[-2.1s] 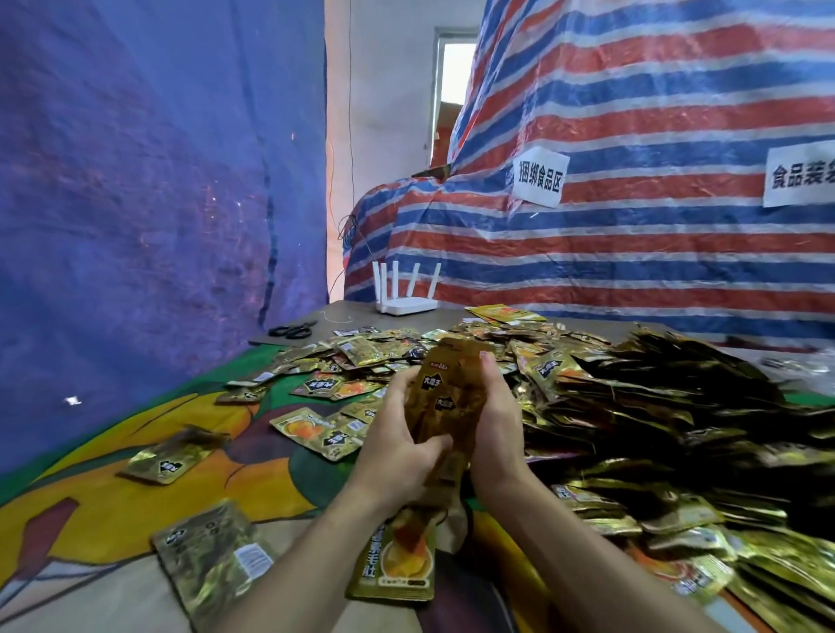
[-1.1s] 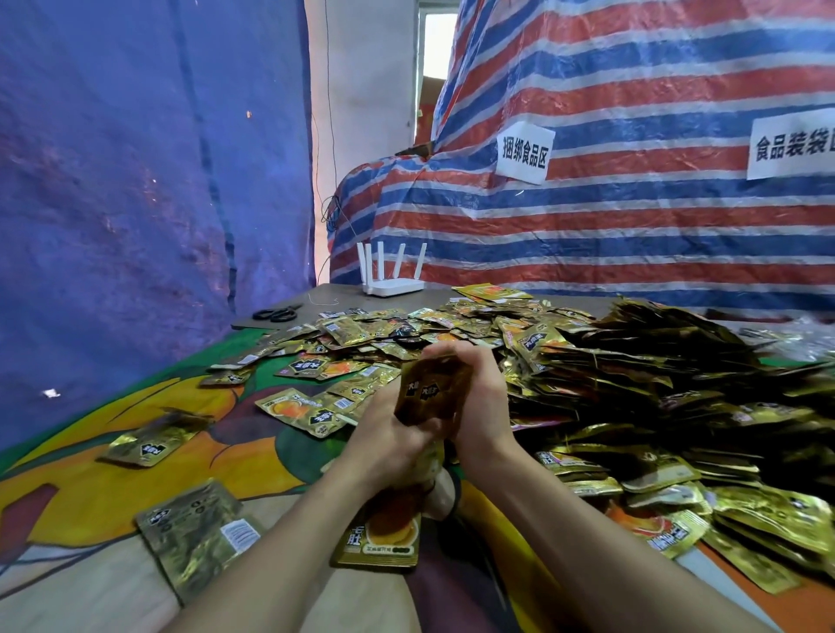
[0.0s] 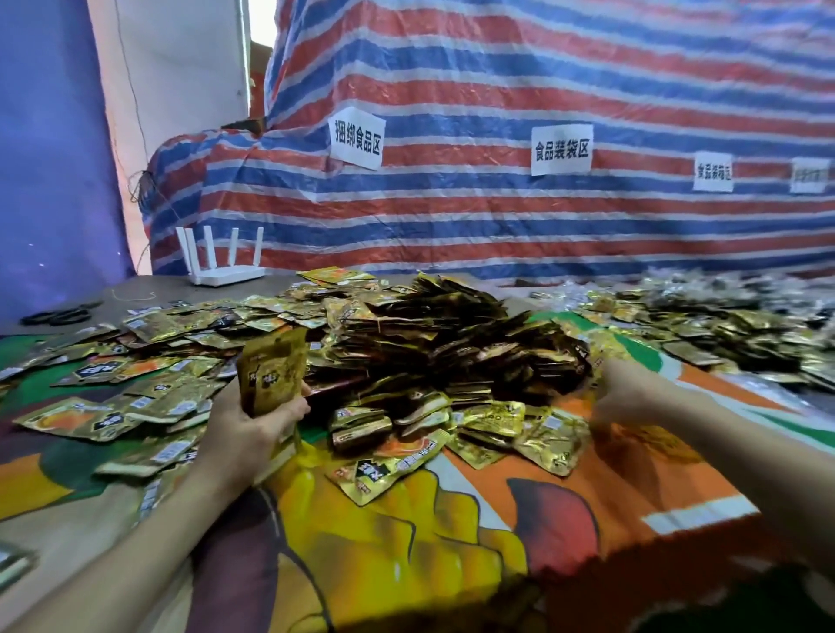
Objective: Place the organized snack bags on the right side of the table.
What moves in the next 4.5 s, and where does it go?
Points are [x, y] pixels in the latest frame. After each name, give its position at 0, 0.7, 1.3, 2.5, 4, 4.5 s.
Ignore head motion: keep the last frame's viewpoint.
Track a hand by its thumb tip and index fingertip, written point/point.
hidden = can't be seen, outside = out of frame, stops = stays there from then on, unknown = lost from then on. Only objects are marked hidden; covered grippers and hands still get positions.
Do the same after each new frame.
stack of gold snack bags: [273, 392] [262, 395] [232, 382] [244, 393] [213, 364] [221, 360]
thin yellow rubber band: hidden hidden [303, 350] [313, 338] [245, 382] hidden
left hand: [302, 400]/[306, 394] [295, 391]/[303, 379] [260, 372]/[283, 360] [273, 383]/[299, 367] [239, 344]/[237, 341] [235, 336]/[268, 347]
right hand: [598, 415]/[606, 412] [426, 347]/[424, 355] [304, 344]/[303, 356] [314, 336]/[292, 306] [226, 406]/[236, 355] [218, 405]/[256, 348]

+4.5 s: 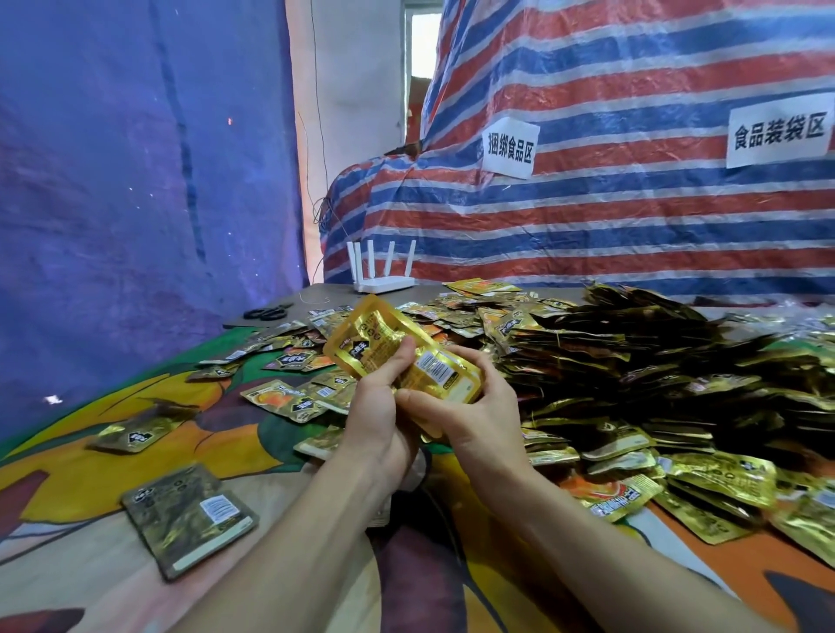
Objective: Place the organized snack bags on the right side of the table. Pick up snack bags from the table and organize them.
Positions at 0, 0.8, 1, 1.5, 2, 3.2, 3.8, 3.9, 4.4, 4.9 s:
stack of gold snack bags: [403, 360] [527, 272] [565, 275] hidden hidden hidden hidden hidden hidden hidden
stack of gold and orange snack bags: hidden hidden hidden hidden hidden [383, 340] [421, 365] [419, 384] [415, 391] [432, 400]
left hand: [418, 337]/[443, 352] [435, 346]/[460, 361] [435, 357]/[458, 373] [482, 394]/[485, 377] [379, 417]/[366, 360] [323, 355]/[323, 351] [392, 369]/[354, 361] [397, 378]/[378, 363] [403, 378]/[414, 372] [453, 427]/[451, 387]
right hand: [400, 404]/[435, 351] [540, 295]/[533, 269] [587, 287]/[570, 270] [503, 302]/[512, 277] [401, 390]/[424, 369] [424, 299]/[411, 299] [445, 310]/[462, 305] [451, 323]/[453, 331] [453, 324]/[442, 330] [463, 332]/[440, 339]

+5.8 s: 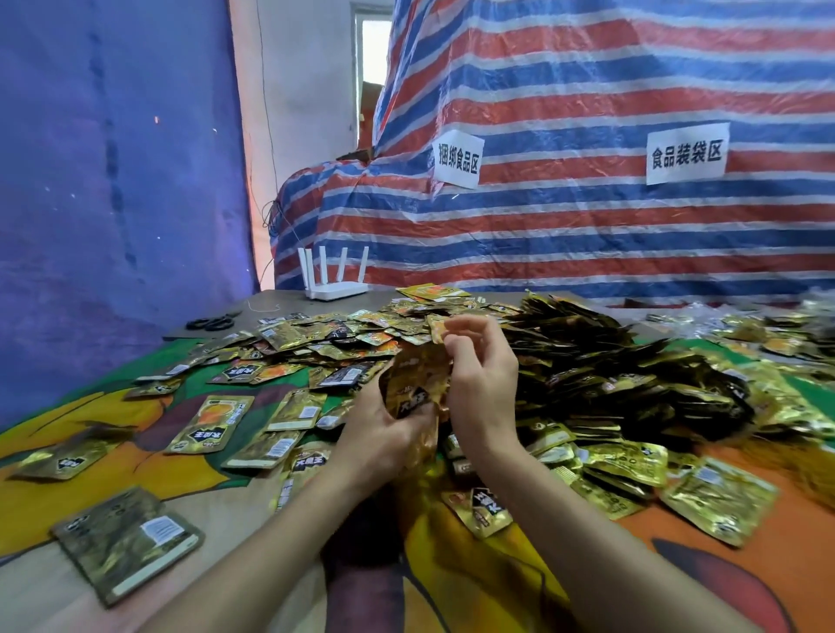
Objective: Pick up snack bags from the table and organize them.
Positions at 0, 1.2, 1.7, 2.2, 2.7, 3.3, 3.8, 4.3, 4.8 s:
stack of gold and orange snack bags: [417, 395] [401, 422] [391, 420] [371, 407] [382, 418] [357, 391] [361, 371] [364, 386] [441, 327]
thin yellow rubber band: hidden hidden [473, 371] [436, 373] [451, 353] [404, 389] hidden hidden hidden
left hand: [438, 408]/[438, 391] [421, 412]/[434, 405] [408, 403]/[426, 387] [392, 386]/[410, 372] [408, 409]/[424, 399] [377, 373]/[395, 373] [373, 354]/[383, 363] [373, 359]/[400, 368] [376, 361]/[390, 361]
right hand: [449, 338]/[439, 329] [733, 413]/[759, 426] [478, 361]/[480, 372] [436, 372]/[435, 383] [454, 360]/[432, 332] [392, 412]/[394, 371] [358, 429]/[392, 363] [381, 388]/[393, 372] [452, 339]/[463, 305]

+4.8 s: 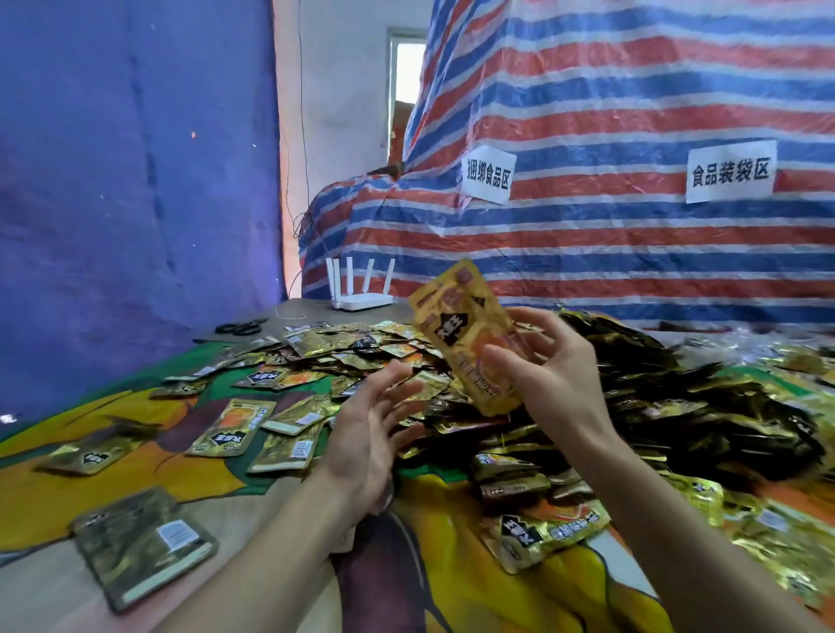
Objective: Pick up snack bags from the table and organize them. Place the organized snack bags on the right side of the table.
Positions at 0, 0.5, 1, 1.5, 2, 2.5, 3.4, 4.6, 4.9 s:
stack of gold and orange snack bags: [472, 337] [547, 341] hidden hidden hidden hidden hidden hidden hidden
stack of gold snack bags: hidden hidden hidden [349, 469] [334, 448] [314, 446] [326, 377] [382, 414] [358, 421]
left hand: [402, 369]/[417, 371] [446, 412]/[440, 440] [336, 398]/[321, 366] [329, 441]/[294, 421] [280, 430]/[283, 398] [264, 411]/[275, 399] [280, 354]/[267, 354] [407, 438]/[372, 421] [361, 411]/[368, 392]
right hand: [483, 349]/[497, 314] [530, 343]/[532, 328] [379, 404]/[368, 361] [372, 433]/[364, 422] [367, 412]/[363, 408] [295, 485]/[328, 441] [391, 367]/[399, 362] [404, 317]/[346, 396] [302, 382]/[310, 409]

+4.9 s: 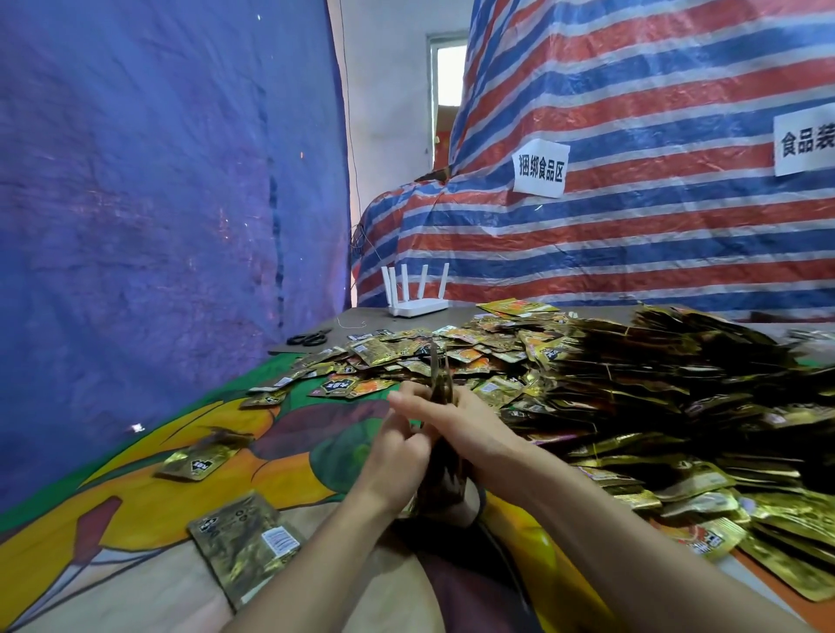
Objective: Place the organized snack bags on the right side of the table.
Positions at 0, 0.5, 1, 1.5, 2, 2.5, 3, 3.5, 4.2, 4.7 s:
stack of gold snack bags: [441, 431] [477, 388] [459, 411] [417, 420] [430, 424] [421, 429] [448, 441] [524, 448] [514, 455] [512, 451]
left hand: [443, 421]/[447, 401] [468, 445]/[466, 392] [389, 384]/[400, 386] [365, 375]/[387, 378] [407, 363]/[427, 355] [461, 435]/[445, 396] [472, 455]/[471, 383] [542, 460]/[558, 389] [536, 456]/[529, 377] [534, 453]/[531, 377]
right hand: [387, 392]/[395, 419] [455, 383]/[451, 383] [465, 391]/[474, 366] [365, 428]/[402, 391] [390, 446]/[406, 388] [469, 360]/[419, 367] [493, 426]/[490, 406] outside outside outside

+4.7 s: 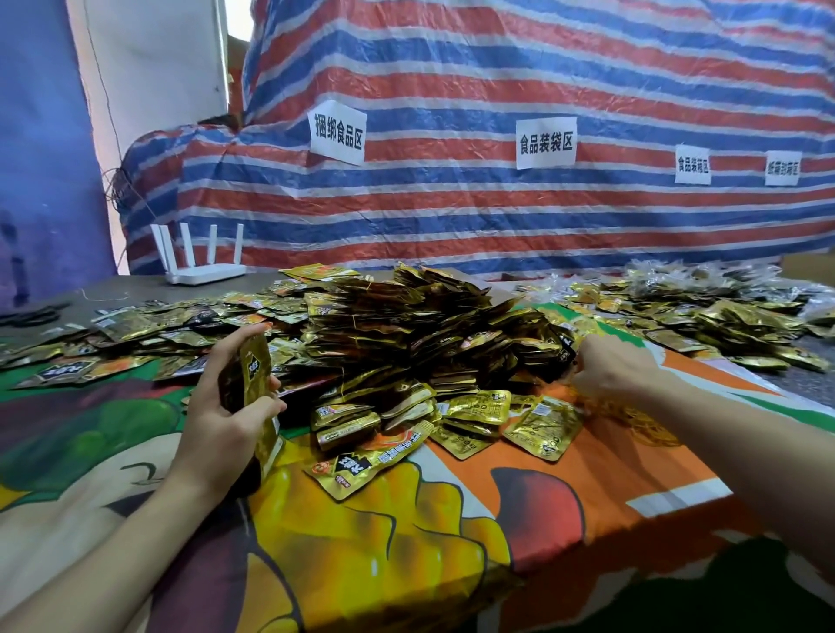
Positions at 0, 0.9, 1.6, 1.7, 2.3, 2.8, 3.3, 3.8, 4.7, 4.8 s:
stack of gold snack bags: [252, 405] [236, 410] [205, 413] [221, 419] [207, 401] [207, 386] [227, 391] [236, 404] [238, 424] [226, 407]
thin yellow rubber band: hidden [397, 341] [290, 353] [301, 360] [266, 378] [231, 383] [235, 382] [231, 364] [270, 390] [276, 383]
left hand: [277, 402]/[270, 330] [250, 396]/[287, 366] [224, 392]/[246, 368] [236, 400]/[261, 377] [212, 353]/[203, 348] [170, 302]/[164, 360] [214, 336]/[262, 358] [216, 350]/[272, 361] [238, 374]/[249, 334] [226, 367]/[234, 326]
right hand: [576, 373]/[592, 374] [401, 312]/[400, 327] [320, 352]/[313, 365] [338, 350]/[335, 361] [251, 401]/[257, 369] [181, 427]/[211, 344] [202, 434]/[213, 368] [287, 343]/[222, 357] [269, 376]/[268, 388] [275, 374]/[275, 386]

